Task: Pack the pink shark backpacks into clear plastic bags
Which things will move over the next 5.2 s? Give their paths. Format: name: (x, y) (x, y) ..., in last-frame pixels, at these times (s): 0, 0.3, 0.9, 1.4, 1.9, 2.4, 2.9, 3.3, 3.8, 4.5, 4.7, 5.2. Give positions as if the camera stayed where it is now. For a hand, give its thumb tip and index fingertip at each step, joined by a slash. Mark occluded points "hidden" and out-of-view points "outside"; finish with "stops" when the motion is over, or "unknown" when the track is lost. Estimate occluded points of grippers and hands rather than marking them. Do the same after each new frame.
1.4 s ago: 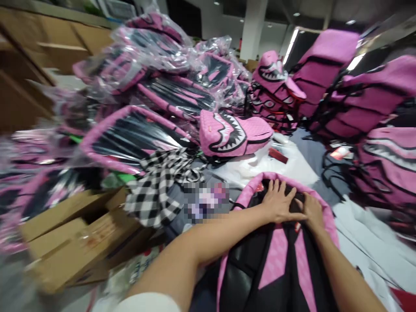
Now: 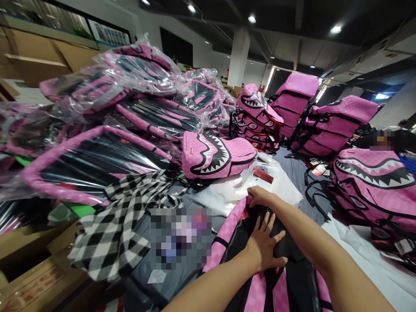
pink shark backpack: (266, 269) (268, 281) (284, 277) (275, 302) (275, 295) (279, 281) (279, 264) (269, 237) (259, 233) (273, 246) (282, 295) (282, 295)
clear plastic bag: hidden hidden hidden hidden hidden hidden hidden (245, 188) (245, 188) (282, 178) (299, 206) (286, 284)
left hand: (290, 266)/(288, 230) (293, 274)/(284, 228) (281, 223)/(285, 209) outside (280, 289)/(284, 270) outside/(284, 294) (293, 268)/(288, 233) (281, 253)/(285, 228) (276, 239)/(284, 228) (291, 260)/(286, 226) (314, 262)/(302, 229) outside
right hand: (251, 208)/(249, 199) (255, 208)/(250, 202) (282, 252)/(281, 237) (282, 244)/(280, 231) outside (283, 276)/(278, 274) (291, 226)/(285, 216) (259, 185)/(263, 185) (262, 177)/(263, 180) (341, 154)/(339, 161) (384, 245)/(372, 240) outside

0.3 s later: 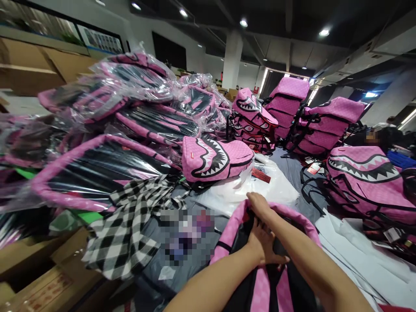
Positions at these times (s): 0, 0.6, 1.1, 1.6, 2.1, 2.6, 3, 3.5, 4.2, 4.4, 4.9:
pink shark backpack: (268, 270) (283, 267) (275, 289) (275, 283) (277, 269) (278, 254) (268, 231) (259, 229) (272, 239) (280, 278) (280, 278)
clear plastic bag: hidden hidden hidden hidden hidden hidden (244, 187) (244, 187) (278, 176) (293, 199) (282, 267)
left hand: (290, 263)/(282, 222) (279, 218)/(282, 205) outside (279, 277)/(283, 260) outside/(282, 281) (291, 257)/(286, 227) (280, 246)/(282, 222) (275, 234)/(282, 223) (288, 250)/(283, 220) (307, 249)/(298, 222) (288, 294)/(268, 303)
right hand: (254, 205)/(249, 200) (280, 245)/(280, 231) (280, 237)/(278, 226) outside (281, 264)/(276, 262) (288, 220)/(282, 212) (258, 184)/(262, 184) (260, 176)/(262, 179) (329, 153)/(329, 159) (363, 229)/(355, 226) (275, 309)/(279, 310)

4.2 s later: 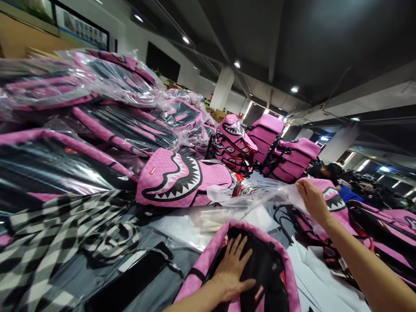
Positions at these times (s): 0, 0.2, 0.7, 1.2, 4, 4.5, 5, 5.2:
pink shark backpack: (242, 277) outside outside outside outside outside outside (267, 282)
clear plastic bag: (254, 204) (266, 230) outside (263, 310) outside outside outside outside
left hand: (259, 291)/(255, 252) (278, 287)/(270, 254) outside outside outside/(172, 308) unknown
right hand: (296, 185)/(296, 189) (323, 259)/(317, 256) outside (245, 304)/(245, 305) outside unknown

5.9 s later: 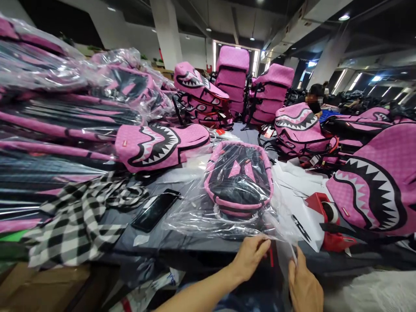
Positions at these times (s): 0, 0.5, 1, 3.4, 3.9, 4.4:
clear plastic bag: (234, 199) (232, 198) (229, 198) (232, 217) (238, 220) (236, 214)
left hand: (268, 241)/(270, 245) (281, 250)/(285, 252) (267, 259)/(269, 261) (158, 252)/(150, 266) (169, 234)/(169, 240) (169, 222)/(171, 221)
right hand: (291, 258)/(293, 247) (286, 283)/(285, 276) (287, 287)/(275, 263) (308, 273)/(320, 295) (307, 256)/(305, 261) unknown

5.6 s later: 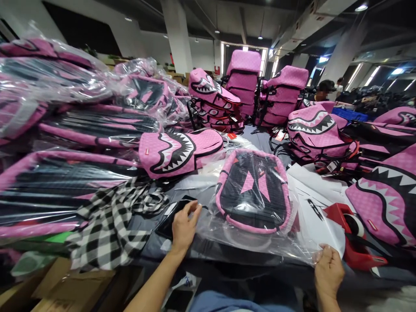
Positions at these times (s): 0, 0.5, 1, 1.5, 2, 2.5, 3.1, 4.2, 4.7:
clear plastic bag: (255, 208) (257, 208) (258, 203) (256, 201) (257, 200) (258, 201) (255, 197) (259, 201) (261, 203)
left hand: (205, 208)/(203, 209) (244, 236)/(237, 237) (248, 220)/(236, 228) (247, 220)/(234, 225) (249, 220)/(236, 226) (249, 219)/(235, 224) (247, 218)/(238, 225) (230, 210)/(225, 212) (227, 210)/(222, 212)
right hand: (326, 243)/(320, 247) (331, 245)/(322, 247) (318, 231)/(314, 238) (378, 240)/(372, 250) (373, 249)/(370, 257) (391, 274)/(395, 287) (267, 228)/(279, 230) (356, 245)/(359, 249) (372, 249)/(376, 257)

